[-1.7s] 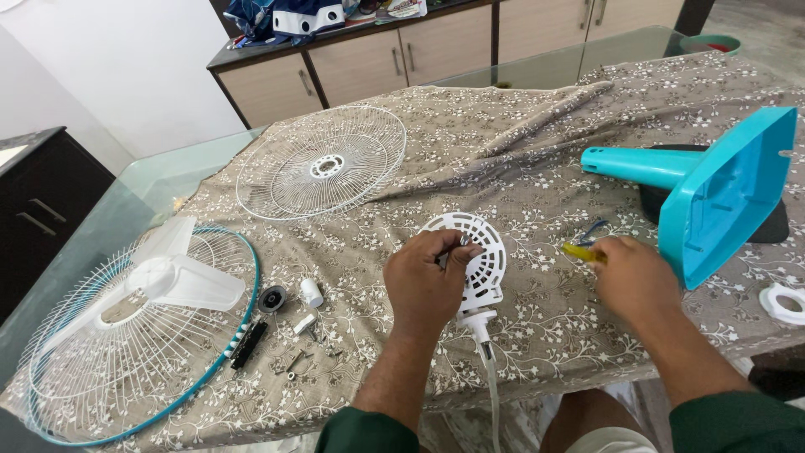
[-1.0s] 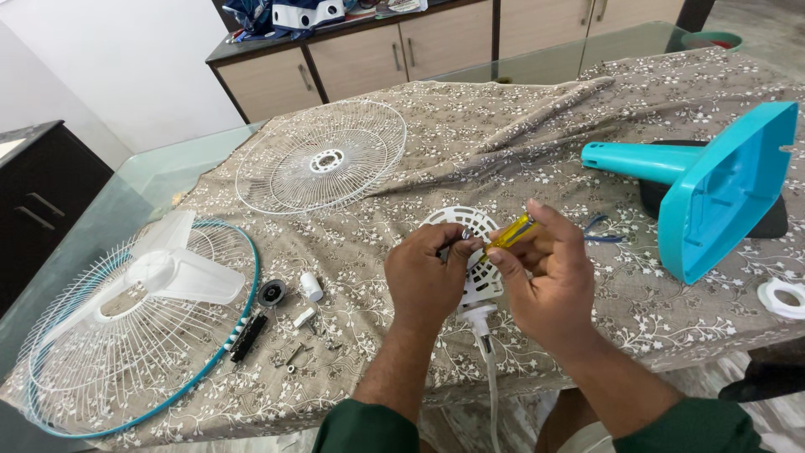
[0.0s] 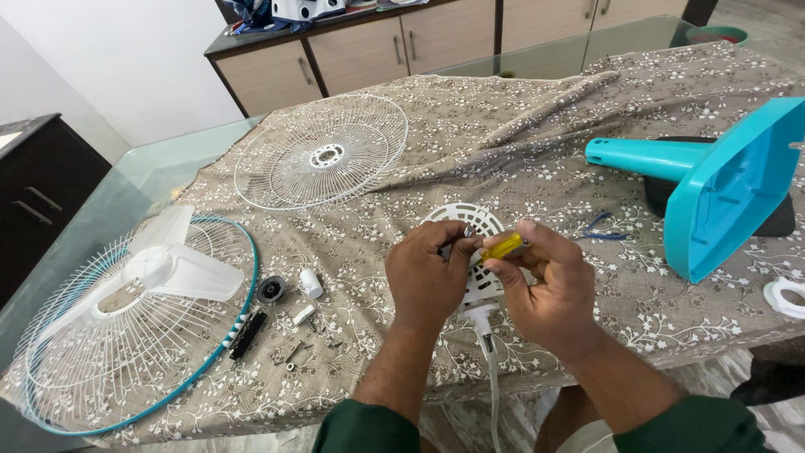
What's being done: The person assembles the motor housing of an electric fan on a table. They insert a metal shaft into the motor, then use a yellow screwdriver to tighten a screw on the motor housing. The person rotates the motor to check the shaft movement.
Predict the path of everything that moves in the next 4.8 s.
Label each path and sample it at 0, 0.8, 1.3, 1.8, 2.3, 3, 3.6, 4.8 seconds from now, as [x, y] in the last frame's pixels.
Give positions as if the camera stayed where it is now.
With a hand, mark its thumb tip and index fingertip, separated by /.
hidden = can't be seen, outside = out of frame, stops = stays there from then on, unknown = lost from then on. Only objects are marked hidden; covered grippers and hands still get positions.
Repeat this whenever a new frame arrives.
yellow screwdriver: [498, 248] [469, 264] [472, 262] [475, 261] [478, 256] [482, 252] [471, 253] [470, 251]
right hand: [493, 265]/[522, 227] [471, 268]/[473, 250] [473, 263]/[469, 239] [473, 278]/[478, 249] [481, 264]/[490, 241] [478, 263]/[488, 235] [473, 269]/[478, 245] [463, 264]/[470, 229]

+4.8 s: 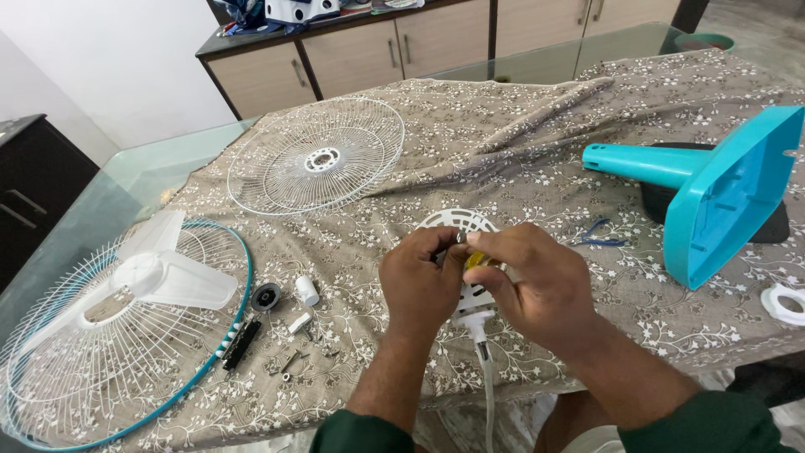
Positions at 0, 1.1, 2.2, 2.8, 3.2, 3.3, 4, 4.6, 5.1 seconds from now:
yellow screwdriver: [475, 260] [486, 280] [489, 275] [548, 239] [523, 227] [522, 228] [503, 234] [498, 227] [520, 219]
left hand: [466, 240]/[459, 236] [475, 254]/[470, 245] [475, 252]/[470, 248] [473, 246]/[464, 246] [478, 248]/[465, 246] stops
right hand: [469, 273]/[476, 238] [481, 294]/[501, 279] [476, 289]/[507, 260] [532, 251]/[590, 218] [511, 235]/[553, 202] [510, 235]/[551, 201] [499, 243]/[520, 212] [492, 235]/[513, 199] [503, 225]/[542, 192]

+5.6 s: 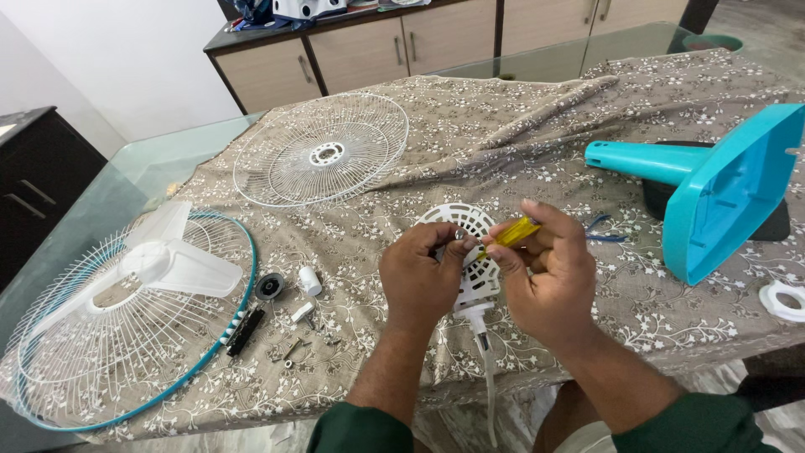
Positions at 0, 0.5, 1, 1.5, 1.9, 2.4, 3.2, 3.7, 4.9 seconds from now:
yellow screwdriver: [507, 237] [488, 237] [481, 245] [542, 366] [502, 340] [506, 340] [521, 369] [615, 256] [631, 290]
white fan motor with cord: [467, 254] [463, 251] [461, 251] [469, 270] [469, 275] [485, 268] [481, 264] [471, 268] [470, 269]
left hand: [472, 236]/[461, 235] [465, 231]/[451, 227] [465, 237]/[460, 235] [486, 278]/[470, 275] [489, 285]/[472, 274] [486, 308]/[434, 292] [479, 324]/[427, 261] [466, 326]/[414, 266] [471, 332]/[415, 270]
right hand: [494, 248]/[525, 205] [483, 247]/[500, 214] [466, 252]/[488, 234] [520, 293]/[522, 288] [462, 357]/[491, 324] [472, 337]/[488, 328] [492, 386]/[489, 377] [616, 285]/[603, 244] [591, 287]/[590, 286]

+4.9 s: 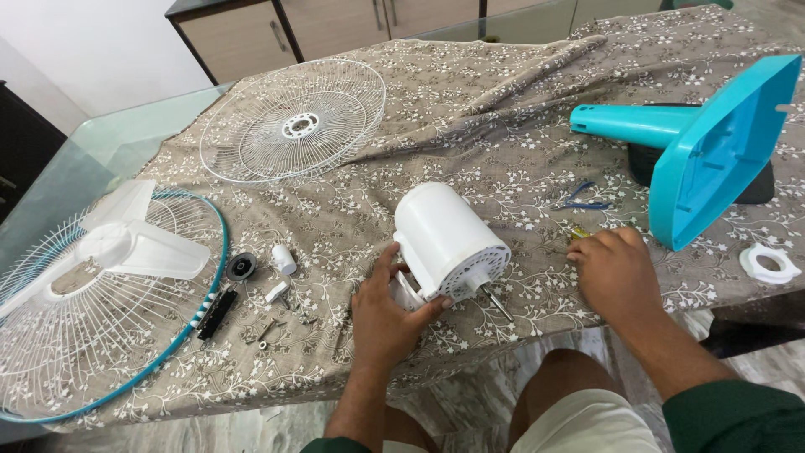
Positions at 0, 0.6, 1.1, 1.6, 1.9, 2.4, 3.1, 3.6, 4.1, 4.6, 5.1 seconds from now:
white fan motor with cord: [449, 242] [449, 246] [451, 246] [447, 240] [442, 243] [449, 238] [419, 239] [402, 241] [392, 240] [397, 239] [399, 240]
small metal screw: hidden [551, 267] hidden hidden hidden hidden hidden hidden hidden [472, 262] [479, 247]
left hand: [451, 305]/[392, 244] [420, 293]/[388, 261] [438, 341]/[438, 330] [391, 298]/[345, 275] [396, 296]/[395, 272] [421, 276]/[393, 236] [413, 272]/[371, 243] [385, 266]/[353, 248] [374, 262]/[363, 239] stops
right hand: [573, 255]/[572, 254] [560, 255]/[549, 261] [496, 285]/[495, 319] [464, 254]/[463, 276] [456, 255]/[457, 275] [452, 262]/[452, 286] [449, 258]/[460, 295] [484, 290]/[469, 285] [480, 279]/[473, 280] [485, 263]/[471, 265] [484, 247]/[481, 254]

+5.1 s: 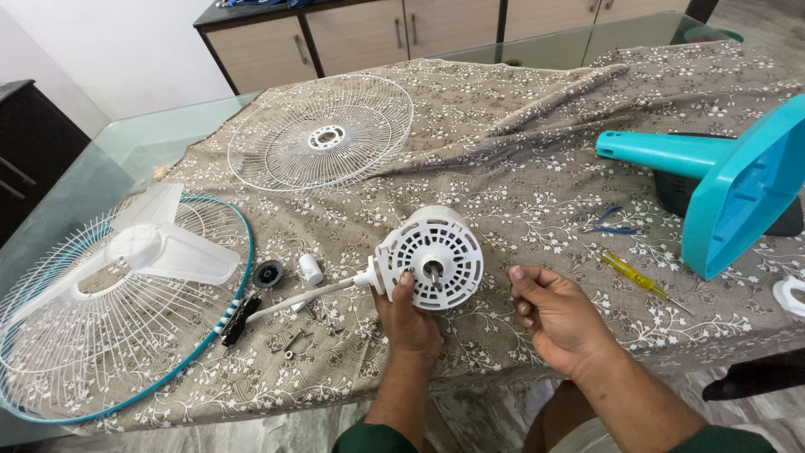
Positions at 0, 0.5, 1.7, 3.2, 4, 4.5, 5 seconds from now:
small metal screw: [512, 269] [459, 264] hidden hidden hidden hidden hidden
left hand: [412, 279]/[390, 258] [408, 280]/[393, 254] [414, 280]/[391, 257] [424, 278]/[392, 257] stops
right hand: [518, 270]/[514, 276] [460, 274]/[465, 266] [439, 255]/[442, 243] [447, 256]/[460, 252] [449, 255]/[461, 253] [453, 258]/[464, 255] [454, 260]/[480, 230]

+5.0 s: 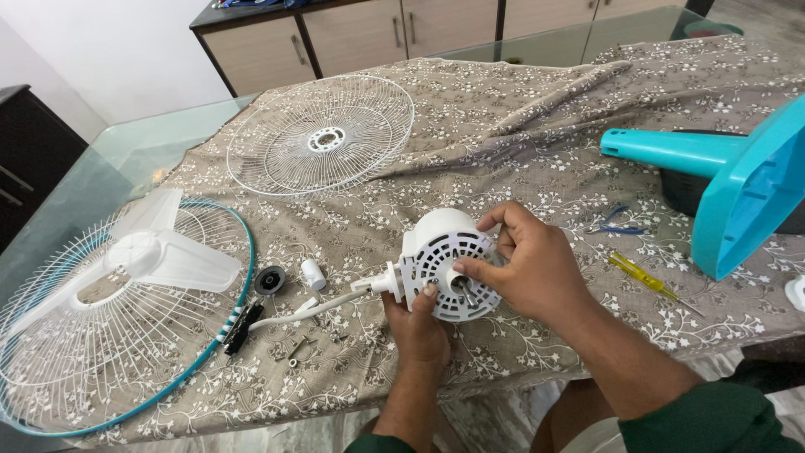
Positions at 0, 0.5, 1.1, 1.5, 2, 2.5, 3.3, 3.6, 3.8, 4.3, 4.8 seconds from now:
white fan motor with cord: [450, 263] [449, 263] [451, 264] [450, 263] [450, 262] [452, 262] [454, 263] [454, 263] [455, 263] [457, 263] [427, 260]
left hand: [434, 288]/[399, 265] [434, 289]/[399, 265] [434, 289]/[401, 267] [434, 289]/[399, 265] [435, 288]/[402, 267] [435, 289]/[401, 265] [437, 290]/[402, 266] [437, 290]/[402, 266] [439, 289]/[403, 266] [439, 289]/[404, 265] [405, 282]/[399, 259]
right hand: [460, 266]/[486, 233] [464, 258]/[481, 231] [464, 256]/[483, 233] [466, 262]/[482, 233] [464, 258]/[482, 236] [465, 258]/[483, 239] [467, 265]/[483, 240] [469, 263]/[485, 241] [469, 261]/[485, 238] [477, 254]/[489, 235] [547, 301]/[534, 288]

